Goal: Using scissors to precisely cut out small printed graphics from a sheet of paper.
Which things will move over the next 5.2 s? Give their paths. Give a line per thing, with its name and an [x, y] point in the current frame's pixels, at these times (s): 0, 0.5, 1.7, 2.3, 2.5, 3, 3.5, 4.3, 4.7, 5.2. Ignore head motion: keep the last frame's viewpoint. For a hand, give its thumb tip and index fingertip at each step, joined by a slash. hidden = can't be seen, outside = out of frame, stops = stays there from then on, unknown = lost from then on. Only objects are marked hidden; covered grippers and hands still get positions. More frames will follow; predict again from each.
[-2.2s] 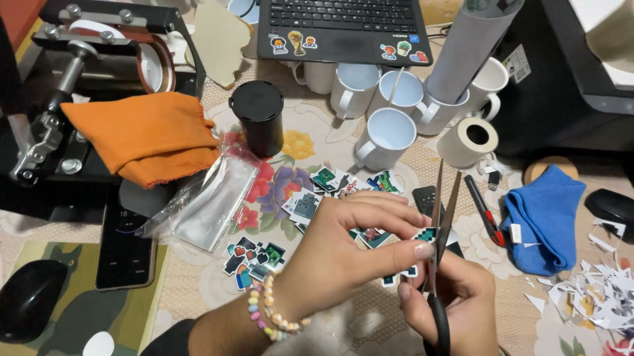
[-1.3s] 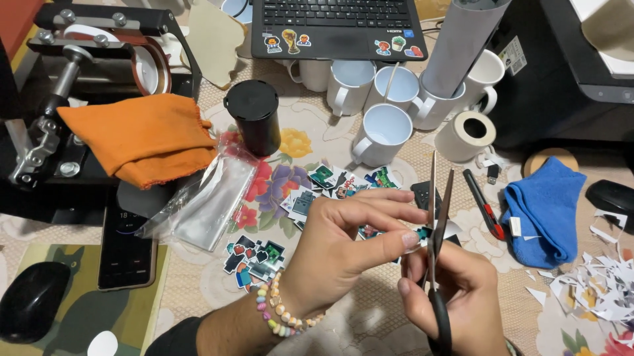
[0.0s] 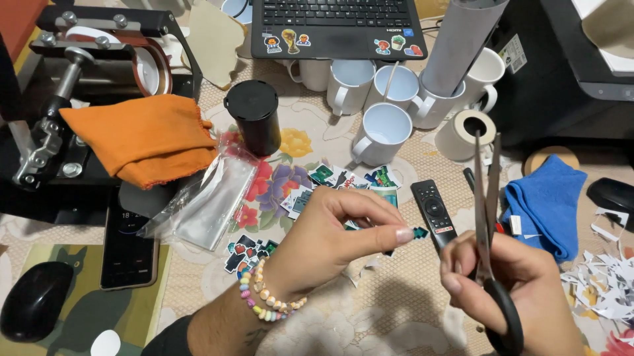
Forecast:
black-handled scissors: [485, 247] [399, 265] [570, 305] [392, 274] [393, 272] [418, 238] [424, 236] [425, 236] [405, 263] [409, 264]
small teal sword sticker: [416, 233] [284, 245] [279, 253] [275, 252] [273, 251] stops
dark teal blocky figure sticker: [300, 201] [300, 201] [300, 201] [305, 202] [316, 202] [376, 261] [351, 243] [381, 244] [392, 236] [396, 242]
left hand: [411, 235]/[406, 236] [286, 254]/[283, 248] [287, 237]/[289, 232] [299, 224]/[293, 233] [315, 216]/[310, 213] [372, 320]/[360, 296] [356, 247]/[341, 248] [376, 249]/[373, 247] [392, 232]/[380, 248] [392, 244]/[384, 250]
right hand: [440, 277]/[464, 278] [382, 288]/[385, 270] [549, 265]/[569, 253] [373, 292]/[380, 287] [368, 291]/[381, 287] [379, 254]/[402, 250] [381, 259]/[407, 251] [381, 255]/[406, 255] [370, 285]/[386, 286] [374, 279]/[391, 284]

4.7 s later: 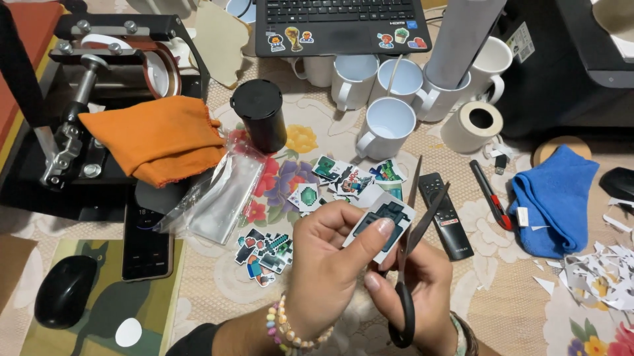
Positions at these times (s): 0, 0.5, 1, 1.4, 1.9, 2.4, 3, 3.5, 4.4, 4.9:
black-handled scissors: [404, 253] [408, 254] [407, 250] [409, 260] [412, 276] [412, 282] [411, 281] [414, 281] [429, 274] [431, 275]
dark teal blocky figure sticker: [382, 226] [387, 234] [386, 232] [384, 238] [385, 248] [377, 253] [379, 258] [384, 261] [402, 272] [406, 273]
left hand: [390, 224]/[379, 239] [391, 235]/[383, 241] [392, 231]/[384, 237] [389, 242]/[368, 251] [392, 252]/[370, 256] [388, 261]/[366, 258] [388, 267]/[368, 261] [390, 271]/[379, 267] [399, 262]/[392, 259] [403, 265]/[392, 264]
right hand: [371, 274]/[387, 275] [374, 268]/[391, 274] [373, 266]/[393, 271] [373, 276]/[392, 283] [378, 294]/[399, 296] [380, 302]/[401, 308] [380, 307]/[401, 308] [384, 308]/[405, 309] [394, 297]/[391, 261] [395, 292]/[396, 259]

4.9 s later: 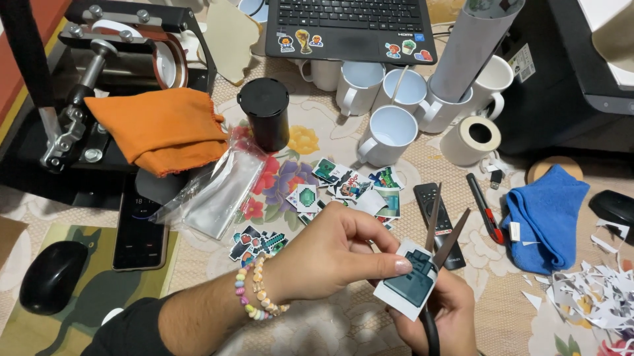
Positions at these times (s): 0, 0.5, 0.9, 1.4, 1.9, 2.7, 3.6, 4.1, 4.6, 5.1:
black-handled scissors: [429, 282] [430, 280] [425, 289] [418, 285] [431, 250] [445, 243] [453, 245] [458, 252] [441, 256] [439, 258]
dark teal blocky figure sticker: [409, 277] [412, 279] [398, 267] [391, 256] [408, 219] [425, 211] [429, 216] [418, 214] [398, 219] [397, 221]
left hand: [406, 269]/[394, 267] [410, 272]/[399, 265] [404, 254]/[399, 252] [407, 245]/[400, 245] [422, 219]/[402, 251] [442, 210]/[447, 208] [443, 219]/[447, 209] [432, 226]/[407, 237] [415, 234]/[406, 237] [415, 235]/[389, 245]
right hand: [392, 297]/[395, 264] [397, 298]/[397, 269] [392, 304]/[411, 312] [387, 305]/[408, 313] [393, 271]/[416, 283] [407, 258]/[424, 268] [414, 261]/[430, 267] [424, 277]/[443, 281] [423, 291]/[442, 295] [418, 294]/[445, 296]

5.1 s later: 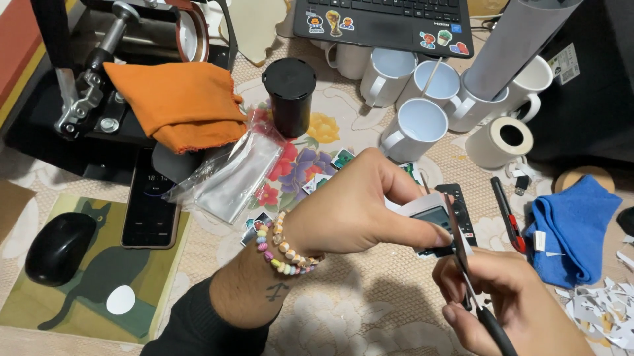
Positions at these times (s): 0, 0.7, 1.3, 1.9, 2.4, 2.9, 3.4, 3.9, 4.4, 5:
black-handled scissors: [463, 265] [482, 258] [492, 247] [485, 259] [460, 264] [470, 257] [464, 258] [459, 259] [463, 260] [490, 254]
dark teal blocky figure sticker: [429, 223] [451, 221] [467, 220] [454, 221] [424, 231] [438, 219] [435, 223] [434, 227] [439, 230] [444, 232]
left hand: [449, 240]/[419, 248] [468, 234]/[461, 233] [479, 225]/[409, 239] [468, 236]/[464, 237] [439, 253]/[428, 248] [443, 225]/[439, 223] [442, 225]/[440, 224] [441, 228]/[438, 228] [446, 230]/[444, 231] [448, 244]/[457, 225]
right hand: [437, 301]/[465, 305] [445, 287]/[473, 291] [445, 265]/[463, 277] [445, 281]/[466, 287] [443, 304]/[457, 309] [442, 295]/[469, 304] [438, 293]/[467, 300] [426, 289]/[451, 298] [428, 286]/[448, 294] [450, 285]/[452, 253]

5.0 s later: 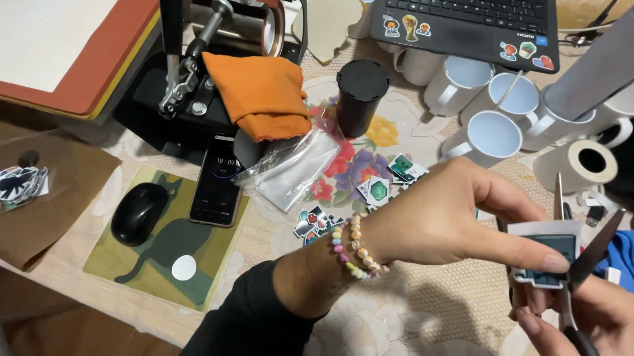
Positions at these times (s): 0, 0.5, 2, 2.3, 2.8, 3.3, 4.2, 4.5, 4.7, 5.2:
black-handled scissors: [569, 287] [564, 289] [587, 287] [594, 285] [588, 283] [558, 286] [562, 288] [560, 284] [557, 282] outside
dark teal blocky figure sticker: [544, 254] [533, 253] [585, 264] [595, 268] [586, 260] [551, 238] [566, 242] [565, 239] [561, 238] [549, 237]
left hand: [551, 266]/[557, 249] [558, 244]/[546, 249] [580, 245]/[564, 252] [585, 252]/[569, 257] [577, 240]/[576, 235] [568, 219]/[570, 207] [584, 237]/[576, 248] [586, 235]/[571, 257] [583, 234]/[570, 247] [565, 234]/[553, 235]
right hand: [516, 311]/[522, 278] [511, 309]/[524, 313] [531, 297]/[537, 307] [534, 292]/[539, 304] [529, 290]/[529, 304] [507, 299]/[526, 316] [511, 299]/[530, 311] [511, 296]/[534, 314] [508, 295]/[528, 311] outside

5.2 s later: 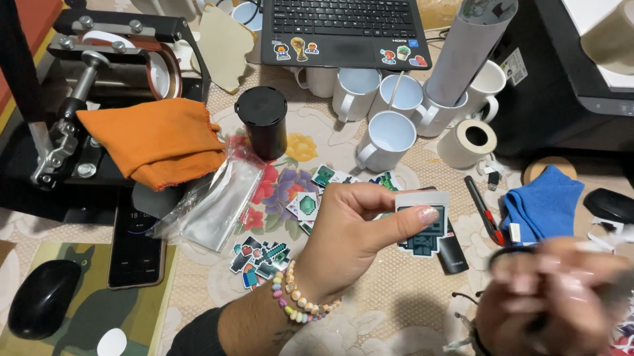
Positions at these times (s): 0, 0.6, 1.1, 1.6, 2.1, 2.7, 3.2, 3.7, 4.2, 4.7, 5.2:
black-handled scissors: [535, 272] [458, 254] [443, 259] [441, 257] [441, 254] [448, 258] [450, 255] [470, 250] [469, 250] [458, 252] [446, 251]
dark teal blocky figure sticker: [421, 223] [424, 228] [420, 227] [419, 226] [418, 224] [426, 236] [426, 239] [447, 229] [445, 226] [432, 213] [419, 209]
left hand: [431, 218]/[424, 220] [435, 219]/[400, 243] [430, 216]/[411, 240] [429, 216]/[410, 237] [430, 215]/[407, 242] [437, 229]/[431, 233] [439, 233]/[438, 232] [454, 237]/[413, 263] [449, 238]/[447, 233] [431, 216]/[432, 206] [422, 207]/[425, 196]
right hand: [558, 283]/[574, 288] [420, 277]/[435, 273] [409, 280]/[424, 286] [407, 281]/[421, 283] [404, 275]/[426, 285] [414, 276]/[426, 279] [416, 276]/[428, 277] [429, 269]/[436, 271] [429, 271]/[448, 282] [420, 276]/[442, 284] [411, 279]/[432, 286]

